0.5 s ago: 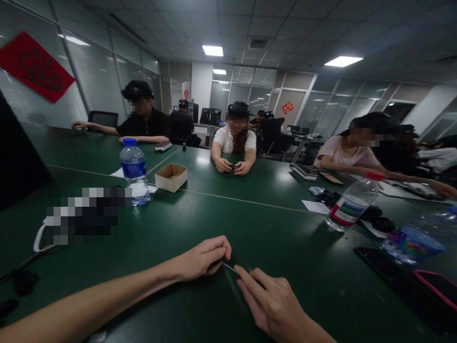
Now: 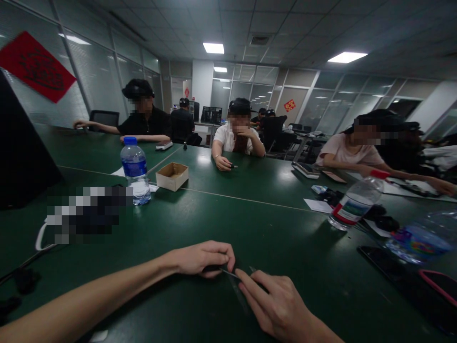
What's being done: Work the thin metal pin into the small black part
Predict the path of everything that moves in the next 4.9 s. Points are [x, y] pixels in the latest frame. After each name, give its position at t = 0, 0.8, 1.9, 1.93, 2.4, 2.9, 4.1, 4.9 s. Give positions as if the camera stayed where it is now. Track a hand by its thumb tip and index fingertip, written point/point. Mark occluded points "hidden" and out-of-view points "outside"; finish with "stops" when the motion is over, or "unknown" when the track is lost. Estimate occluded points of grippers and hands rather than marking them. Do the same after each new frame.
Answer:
thin metal pin tool with black handle: [234, 275] [234, 268] [236, 273] [236, 273] [230, 308] [243, 270] [247, 267] [246, 267]
small black plastic part: [214, 268] [216, 260] [217, 265] [217, 265] [218, 266] [219, 253] [217, 250] [221, 249]
left hand: [231, 258]/[230, 267] [231, 249]/[233, 260] [233, 252]/[233, 266] [233, 252]/[233, 267] [234, 254]/[233, 265] [228, 238]/[229, 243] [226, 235]/[232, 236] [232, 257]/[234, 247]
right hand: [247, 286]/[236, 270] [246, 281]/[235, 265] [244, 284]/[234, 269] [244, 284]/[234, 270] [240, 307]/[228, 294] [247, 274]/[238, 268] [250, 272]/[243, 265] [251, 272]/[245, 268]

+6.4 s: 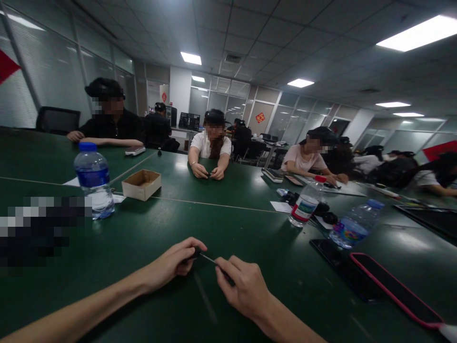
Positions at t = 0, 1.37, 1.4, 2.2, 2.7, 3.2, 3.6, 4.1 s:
thin metal pin tool with black handle: [216, 264] [217, 263] [217, 263] [214, 264] [209, 257] [211, 261] [210, 265] [209, 266]
left hand: [197, 246]/[205, 250] [200, 254]/[193, 258] [200, 255]/[193, 259] [199, 244]/[195, 262] [199, 244]/[196, 262] [195, 256]/[197, 252] [194, 253]/[196, 258] [198, 251]/[195, 261]
right hand: [219, 269]/[213, 263] [220, 269]/[214, 263] [220, 269]/[214, 263] [221, 273]/[212, 257] [220, 270]/[209, 251] [221, 274]/[211, 254] [221, 277]/[210, 258] [220, 277]/[208, 261]

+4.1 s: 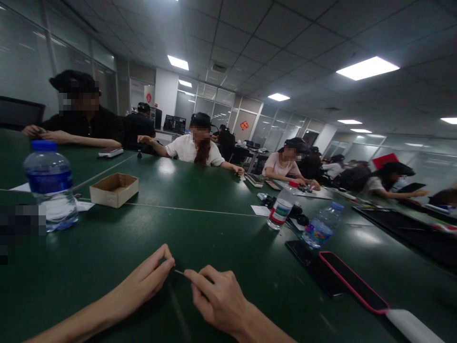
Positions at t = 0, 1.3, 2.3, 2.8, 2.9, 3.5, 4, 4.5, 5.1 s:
thin metal pin tool with black handle: [185, 274] [184, 272] [181, 282] [179, 286] [179, 284] [178, 290] [178, 292] [182, 284] [180, 293]
small black plastic part: [168, 269] [170, 268] [162, 281] [157, 286] [158, 283] [156, 291] [155, 290] [159, 281] [157, 293]
left hand: [173, 258]/[170, 269] [172, 252]/[173, 265] [174, 261]/[168, 273] [173, 268]/[166, 278] [174, 262]/[168, 275] [175, 271]/[167, 282] [175, 271]/[167, 281] [176, 260]/[169, 271] [178, 275]/[169, 284]
right hand: [196, 284]/[184, 269] [192, 283]/[183, 266] [194, 292]/[183, 277] [194, 295]/[182, 280] [194, 292]/[182, 277] [193, 297]/[181, 282] [192, 296]/[180, 284] [195, 290]/[183, 277] [193, 296]/[183, 288]

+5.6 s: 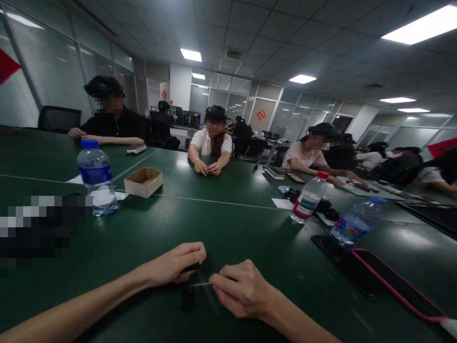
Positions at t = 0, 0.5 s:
thin metal pin tool with black handle: [207, 284] [225, 256]
small black plastic part: [191, 267] [189, 257]
left hand: [206, 251]/[199, 262] [198, 239]/[197, 252]
right hand: [218, 286]/[212, 285] [224, 259]/[217, 257]

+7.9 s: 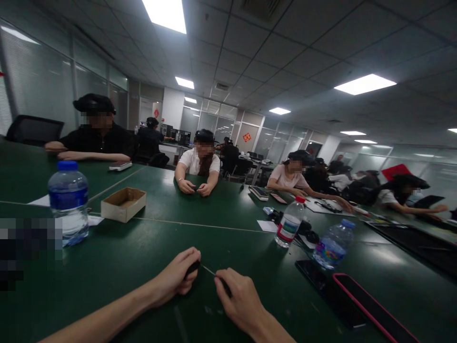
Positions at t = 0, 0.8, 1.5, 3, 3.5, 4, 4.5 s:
thin metal pin tool with black handle: [216, 276] [212, 280] [211, 285] [216, 281] [217, 282] [219, 273] [220, 269]
small black plastic part: [193, 267] [195, 274] [191, 278] [189, 269] [195, 269] [201, 261] [201, 259]
left hand: [201, 250]/[198, 261] [203, 256]/[199, 267] [203, 261]/[199, 273] [199, 259]/[199, 259] [201, 252]/[199, 258] [205, 264]/[204, 255] [205, 265]/[203, 253]
right hand: [219, 279]/[215, 280] [218, 287]/[212, 284] [217, 291]/[211, 288] [220, 283]/[216, 285] [219, 285]/[214, 286] [222, 275]/[219, 279] [224, 273]/[220, 275]

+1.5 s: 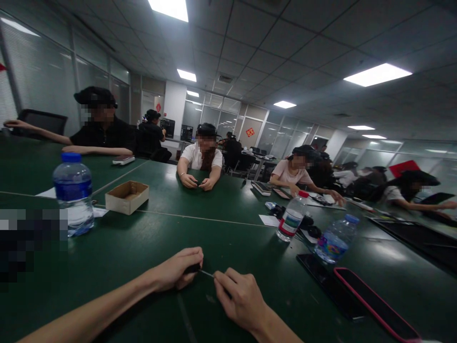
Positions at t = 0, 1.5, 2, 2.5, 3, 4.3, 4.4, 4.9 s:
thin metal pin tool with black handle: [213, 275] [218, 272] [218, 272] [221, 264] [222, 260] [219, 274] [219, 274] [218, 270]
small black plastic part: [193, 268] [191, 259] [197, 259] [203, 253] [203, 250] [198, 265] stops
left hand: [205, 252]/[201, 263] [201, 250]/[202, 250] [203, 244]/[201, 249] [207, 256]/[206, 247] [207, 256]/[205, 245] [194, 278]/[206, 259] [193, 278]/[206, 261] [199, 275]/[204, 255]
right hand: [218, 280]/[213, 278] [222, 274]/[217, 275] [221, 275]/[215, 276] [224, 266]/[220, 270] [226, 264]/[222, 266] [222, 275]/[218, 279] [222, 276]/[218, 280] [221, 272]/[219, 276]

